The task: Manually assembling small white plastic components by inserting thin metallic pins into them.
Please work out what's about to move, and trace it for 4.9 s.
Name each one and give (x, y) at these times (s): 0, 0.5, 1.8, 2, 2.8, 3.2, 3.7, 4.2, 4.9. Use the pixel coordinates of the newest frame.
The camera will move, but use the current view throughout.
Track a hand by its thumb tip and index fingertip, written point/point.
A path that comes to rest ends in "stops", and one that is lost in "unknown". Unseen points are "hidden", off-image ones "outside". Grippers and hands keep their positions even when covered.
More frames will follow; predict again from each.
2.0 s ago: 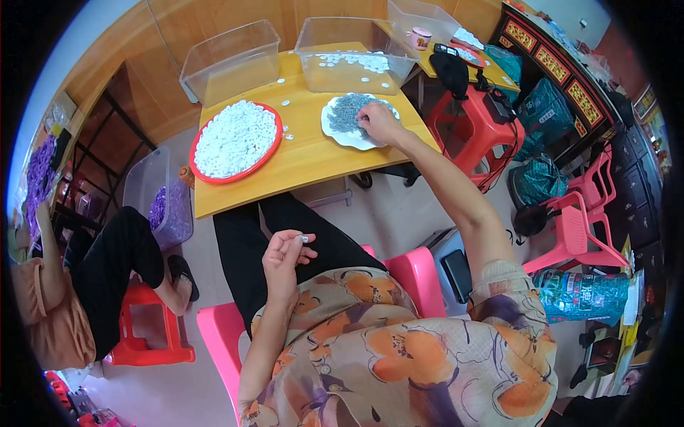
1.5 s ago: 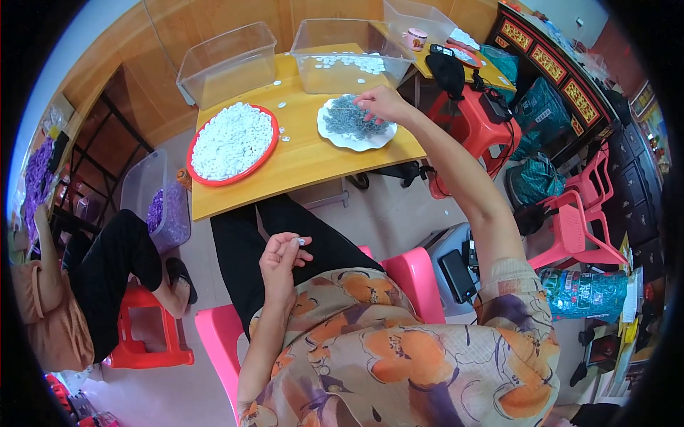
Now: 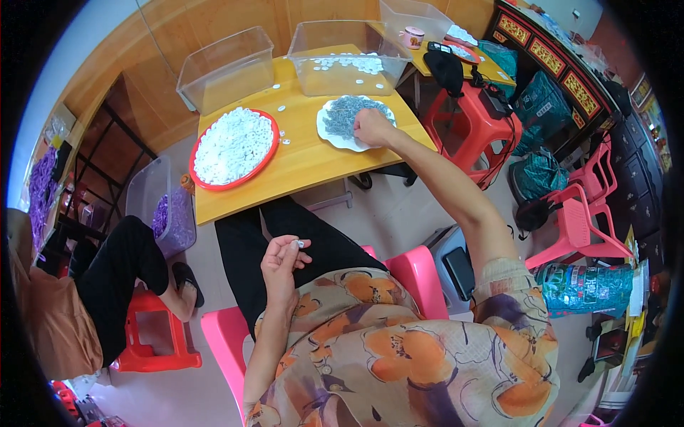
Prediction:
small white plastic clip half: (299, 243) (298, 243) (255, 249) (257, 251) (229, 260) stops
left hand: (297, 242)/(299, 239) (296, 240)/(299, 236) (259, 250)/(255, 243) (260, 253)/(253, 245) (228, 266)/(222, 254) (226, 266)/(221, 254) (223, 267)/(219, 254) (228, 264)/(221, 253) (232, 262)/(225, 254)
right hand: (359, 132)/(361, 130) (358, 120)/(360, 123) (271, 255)/(279, 248) (271, 258)/(278, 251) (248, 255)/(239, 252) (250, 254)/(240, 250) (244, 257)/(238, 250) (243, 254)/(241, 248) (244, 251)/(245, 247)

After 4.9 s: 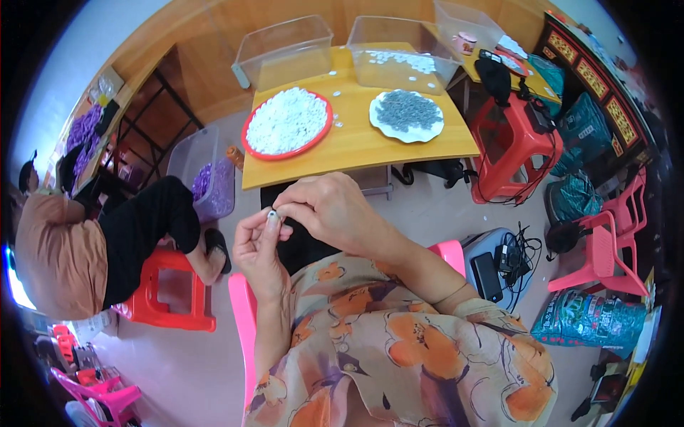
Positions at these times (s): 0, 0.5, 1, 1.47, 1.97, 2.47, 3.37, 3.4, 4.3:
small white plastic clip half: hidden hidden hidden hidden hidden (272, 193) (270, 200) (269, 202) (271, 209)
right hand: (292, 208)/(292, 205) (288, 210)/(289, 206) (283, 198)/(282, 200) (321, 122)/(323, 121) (306, 131)/(307, 131) (284, 188)/(285, 193) (281, 201)/(279, 200) (280, 202)/(278, 201) (284, 208)/(284, 208)

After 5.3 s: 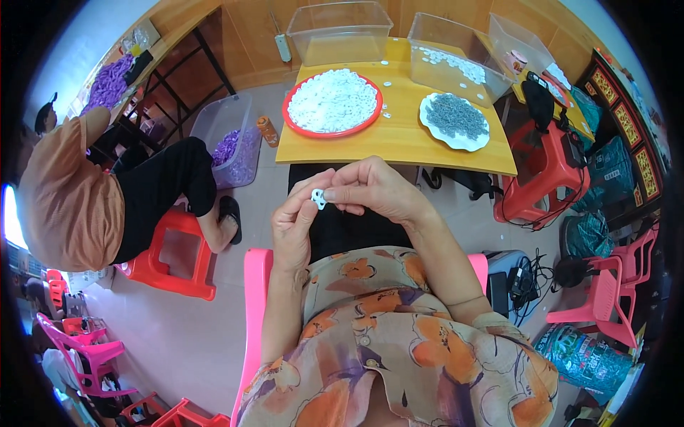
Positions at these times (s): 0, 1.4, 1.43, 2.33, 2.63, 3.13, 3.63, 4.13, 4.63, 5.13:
small white plastic clip half: (318, 200) (328, 204) (328, 205) (303, 200) (297, 198) (440, 17) hidden hidden hidden hidden
small white plastic clip half: (317, 195) (326, 203) (326, 203) (305, 198) (297, 197) (440, 17) hidden hidden hidden hidden
small white plastic clip half: (386, 115) (386, 115) (386, 115) (386, 115) (386, 115) (386, 115) (386, 115) (386, 115) (372, 152) (352, 201)
left hand: (319, 201)/(331, 181) (317, 207)/(329, 186) (316, 207)/(329, 187) (305, 203)/(316, 181) (303, 199)/(313, 182) (295, 191)/(303, 175) (317, 194)/(322, 183) (331, 198)/(336, 191) (335, 198)/(339, 190) (345, 200)/(357, 196)
right hand: (330, 196)/(331, 202) (332, 213)/(325, 196) (331, 212)/(324, 196) (323, 197)/(321, 220) (315, 196)/(312, 216) (440, 24)/(433, 41) (461, 129)/(464, 128) (426, 117)/(429, 116) (389, 118)/(395, 120) (364, 203)/(365, 198)

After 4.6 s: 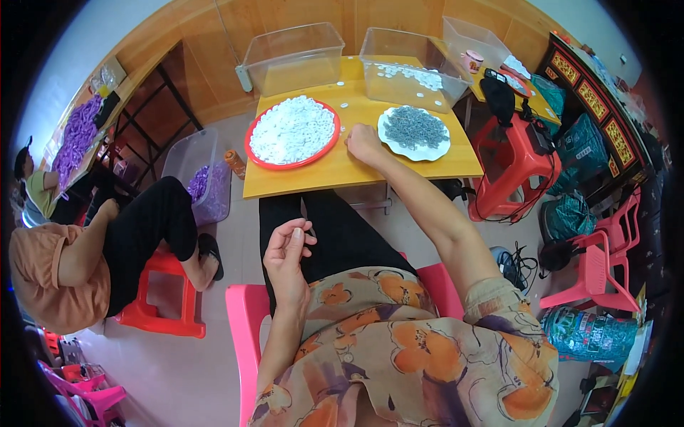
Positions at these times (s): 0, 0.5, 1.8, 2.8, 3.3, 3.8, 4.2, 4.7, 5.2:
small white plastic clip half: (332, 178) (318, 230) (328, 238) (323, 235) (327, 235) (328, 234) (323, 236) (323, 236) hidden
left hand: (300, 230)/(303, 221) (311, 230)/(322, 224) (324, 239)/(327, 230) (320, 238)/(321, 227) (323, 237)/(323, 227) (325, 237)/(326, 226) (321, 239)/(322, 228) (318, 239)/(319, 228) (320, 230)/(316, 216)
right hand: (348, 140)/(354, 141) (328, 231)/(329, 226) (421, 142)/(423, 136) (428, 137)/(433, 135) (423, 145)/(427, 140) (421, 143)/(428, 139) (418, 135)/(418, 136) (420, 135)/(415, 125) (335, 210)/(330, 193)

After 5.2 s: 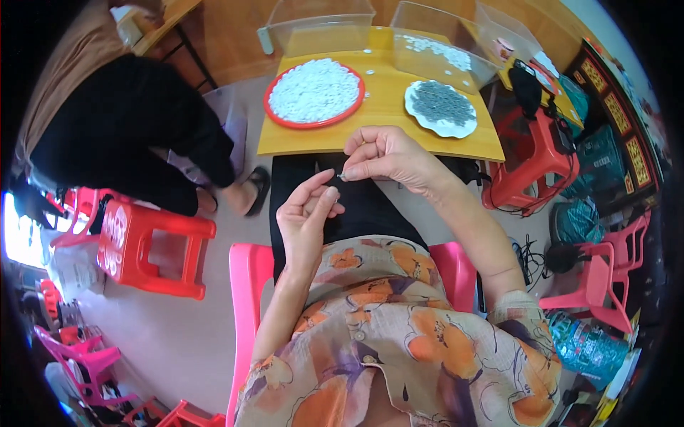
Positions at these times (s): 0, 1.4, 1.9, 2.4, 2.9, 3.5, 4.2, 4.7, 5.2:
small white plastic clip half: hidden (318, 198) (313, 200) (308, 202) (303, 204) hidden hidden (315, 195) (332, 201)
thin metal spring pin: (339, 176) (313, 184) (316, 184) (310, 185) (306, 188) (311, 185) (320, 179) (312, 180) hidden
left hand: (335, 192)/(332, 176) (314, 187)/(319, 188) (314, 189)/(312, 184) (310, 189)/(311, 187) (302, 190)/(312, 188) (310, 192)/(306, 188) (319, 185)/(318, 181) (311, 181)/(316, 181) (327, 186)/(331, 184)
right hand: (354, 171)/(350, 154) (325, 180)/(326, 177) (326, 183)/(326, 184) (325, 181)/(324, 177) (324, 186)/(321, 181) (323, 181)/(326, 182) (329, 176)/(328, 176) (322, 180)/(322, 177) (339, 171)/(339, 170)

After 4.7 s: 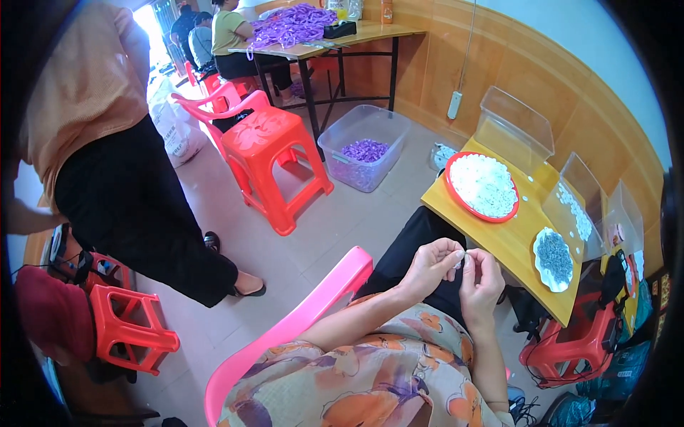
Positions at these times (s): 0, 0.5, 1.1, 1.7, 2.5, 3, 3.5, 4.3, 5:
small white plastic clip half: (457, 263) (466, 276) (458, 274) hidden hidden (455, 271) (467, 279) hidden hidden
black cap: (526, 307) (526, 307) (526, 307) (526, 307) (526, 307) (526, 307) (526, 307) (526, 307) (543, 320)
left hand: (463, 251)/(465, 253) (471, 264)/(473, 264) (466, 264)/(465, 264) (464, 267)/(465, 264) (465, 269)/(466, 266) (461, 262)/(458, 266) (477, 270)/(476, 271) (485, 240)/(482, 242) (482, 237)/(481, 238)
right hand: (473, 257)/(474, 255) (487, 260)/(487, 259) (561, 254)/(558, 265) (473, 274)/(468, 273) (475, 273)/(468, 278) (473, 277)/(478, 278) (555, 263)/(553, 265) (528, 328)/(532, 336) (543, 338)/(543, 343)

